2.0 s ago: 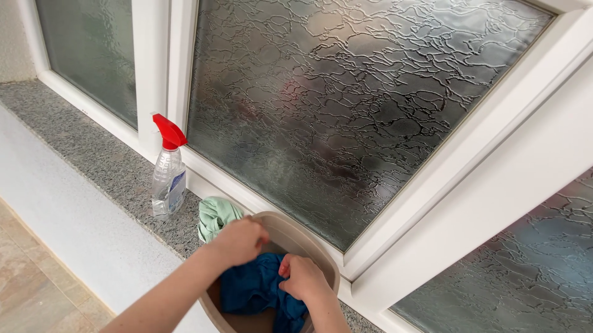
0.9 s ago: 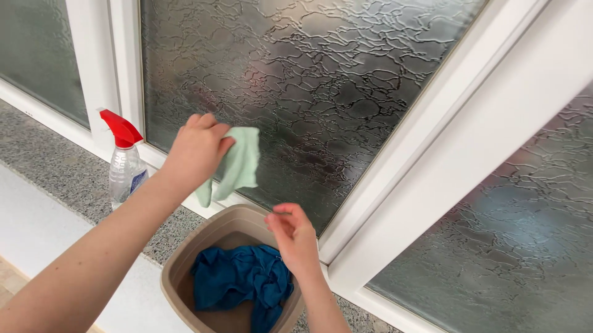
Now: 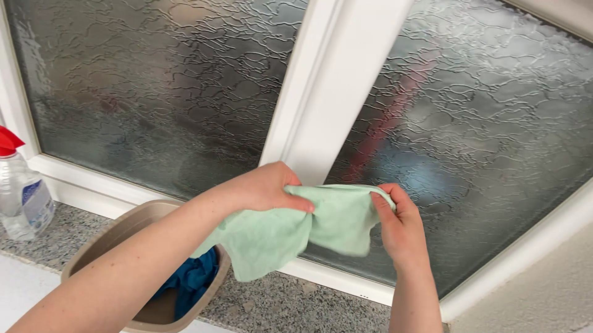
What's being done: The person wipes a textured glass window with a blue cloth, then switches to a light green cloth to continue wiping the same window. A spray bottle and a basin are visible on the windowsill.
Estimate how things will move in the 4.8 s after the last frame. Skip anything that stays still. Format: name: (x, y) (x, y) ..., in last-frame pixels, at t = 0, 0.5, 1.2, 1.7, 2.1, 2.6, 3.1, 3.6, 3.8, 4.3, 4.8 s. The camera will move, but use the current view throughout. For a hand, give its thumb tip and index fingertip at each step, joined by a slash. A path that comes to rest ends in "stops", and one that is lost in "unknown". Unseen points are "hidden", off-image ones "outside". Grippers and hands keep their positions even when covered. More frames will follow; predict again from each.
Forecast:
light green cloth: (296, 222) (365, 222) (390, 183) (427, 97) (415, 67) (418, 65) (416, 66) (428, 71) (445, 76) (496, 94) (518, 96)
left hand: (310, 205)/(297, 208) (320, 200)/(307, 204) (359, 138)/(371, 118) (425, 88)/(443, 53) (421, 47)/(430, 6) (430, 42)/(429, 2) (432, 44)/(428, 4) (447, 51)/(445, 11) (465, 56)/(465, 18) (523, 78)/(533, 42) (547, 82)/(566, 46)
right hand: (377, 193)/(370, 197) (417, 208)/(417, 182) (465, 157)/(458, 149) (447, 75)/(479, 45) (425, 52)/(451, 20) (433, 50)/(449, 22) (434, 50)/(449, 23) (450, 56)/(467, 28) (467, 60)/(488, 33) (526, 81)/(561, 55) (556, 84)/outside

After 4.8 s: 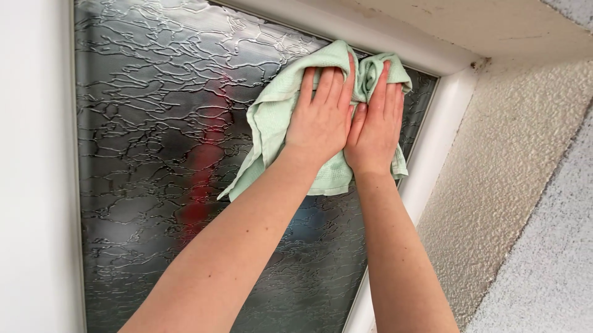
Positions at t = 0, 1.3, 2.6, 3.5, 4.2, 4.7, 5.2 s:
light green cloth: (332, 120) (344, 152) (257, 164) (139, 168) (196, 231) (243, 228) (299, 225)
left hand: (354, 103)/(353, 58) (393, 144)/(396, 110) (271, 147)/(265, 103) (142, 146)/(115, 95) (206, 214)/(188, 173) (256, 213)/(251, 171) (314, 208)/(313, 174)
right hand: (363, 104)/(386, 70) (392, 148)/(416, 120) (280, 148)/(320, 124) (170, 139)/(202, 101) (223, 206)/(233, 169) (275, 205)/(291, 172) (328, 207)/(348, 178)

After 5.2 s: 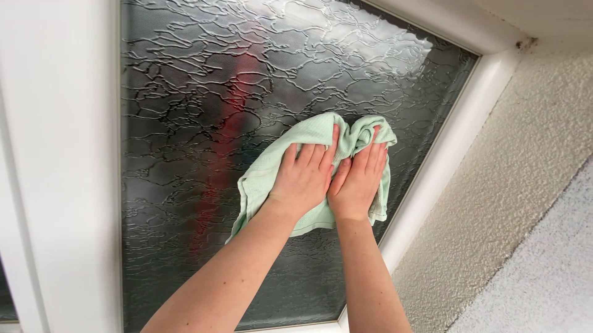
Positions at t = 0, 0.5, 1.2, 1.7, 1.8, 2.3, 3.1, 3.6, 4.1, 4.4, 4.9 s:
light green cloth: (320, 174) (356, 178) (357, 200) (333, 210) (325, 210) (271, 208) (203, 199) (196, 203) (198, 207) (210, 214) (259, 227)
left hand: (335, 160)/(338, 129) (368, 167)/(378, 139) (376, 189)/(397, 166) (337, 210)/(350, 186) (329, 210)/(341, 187) (277, 204)/(283, 179) (201, 191)/(204, 153) (189, 193)/(191, 154) (193, 202)/(193, 164) (205, 214)/(203, 177) (258, 233)/(258, 202)
right hand: (347, 160)/(369, 134) (387, 164)/(414, 144) (391, 196)/(414, 182) (369, 209)/(395, 204) (360, 210)/(386, 204) (311, 199)/(341, 188) (238, 185)/(271, 163) (227, 192)/(256, 167) (231, 196)/(258, 170) (238, 202)/(259, 174) (279, 211)/(288, 183)

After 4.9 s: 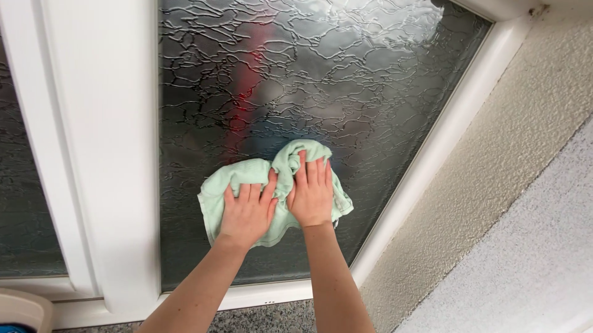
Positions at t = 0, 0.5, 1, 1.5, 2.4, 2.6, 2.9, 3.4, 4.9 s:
light green cloth: (276, 192) (327, 196) (355, 195) (359, 197) (354, 216) (343, 217) (319, 216) (274, 213) (286, 232)
left hand: (275, 198)/(274, 171) (324, 199)/(334, 175) (355, 198)/(366, 181) (360, 201)/(367, 190) (343, 221)/(354, 214) (330, 221)/(340, 215) (308, 220)/(319, 213) (268, 215)/(277, 205) (292, 239)/(293, 218)
right hand: (293, 178)/(300, 153) (345, 181)/(361, 159) (379, 186)/(397, 169) (379, 191)/(402, 176) (364, 217)/(388, 202) (352, 215)/(378, 201) (331, 215)/(359, 196) (292, 197)/(318, 186) (295, 224)/(313, 207)

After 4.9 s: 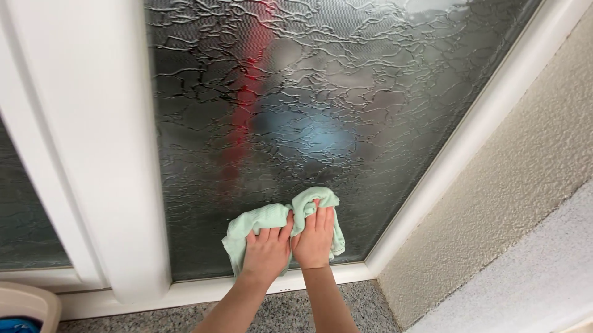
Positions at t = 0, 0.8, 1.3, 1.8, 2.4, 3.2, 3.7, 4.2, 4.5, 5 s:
light green cloth: (285, 227) (346, 226) (345, 235) (308, 246) (260, 246) (219, 260) (214, 271) (216, 285) (235, 284) (276, 281)
left hand: (292, 233)/(292, 212) (349, 238)/(362, 219) (338, 246)/(350, 237) (293, 260)/(310, 243) (251, 258)/(262, 243) (215, 272)/(213, 255) (209, 293)/(206, 273) (207, 305)/(210, 291) (227, 296)/(231, 282) (274, 291)/(276, 275)
right hand: (295, 218)/(313, 200) (364, 219)/(384, 204) (357, 237)/(378, 223) (321, 252)/(342, 234) (276, 254)/(294, 224) (226, 257)/(228, 227) (221, 269)/(212, 244) (234, 284)/(218, 273) (259, 281)/(248, 276) (301, 276)/(291, 266)

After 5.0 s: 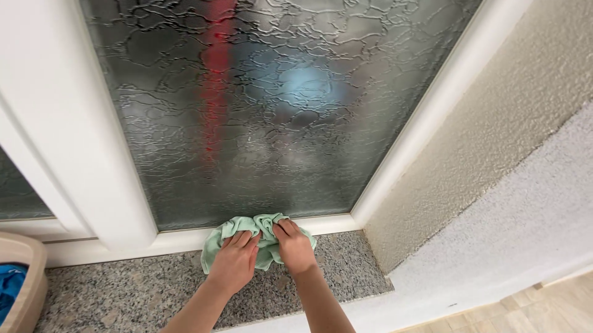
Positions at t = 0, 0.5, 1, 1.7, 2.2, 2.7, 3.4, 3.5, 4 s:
light green cloth: (258, 240) (283, 241) (310, 240) (328, 227) (334, 209) (342, 188) (375, 123) (387, 103) (437, 21)
left hand: (257, 250)/(259, 235) (293, 250)/(293, 234) (320, 250)/(321, 235) (334, 246)/(337, 227) (324, 212)/(341, 199) (330, 187)/(349, 173) (376, 116)/(384, 103) (387, 95)/(398, 80) (443, 3)/outside
right hand: (283, 235)/(273, 226) (316, 237)/(307, 228) (339, 240)/(333, 231) (358, 225)/(359, 206) (356, 207)/(369, 189) (364, 181)/(380, 161) (407, 120)/(436, 78) (421, 98)/(455, 51) (478, 14)/outside

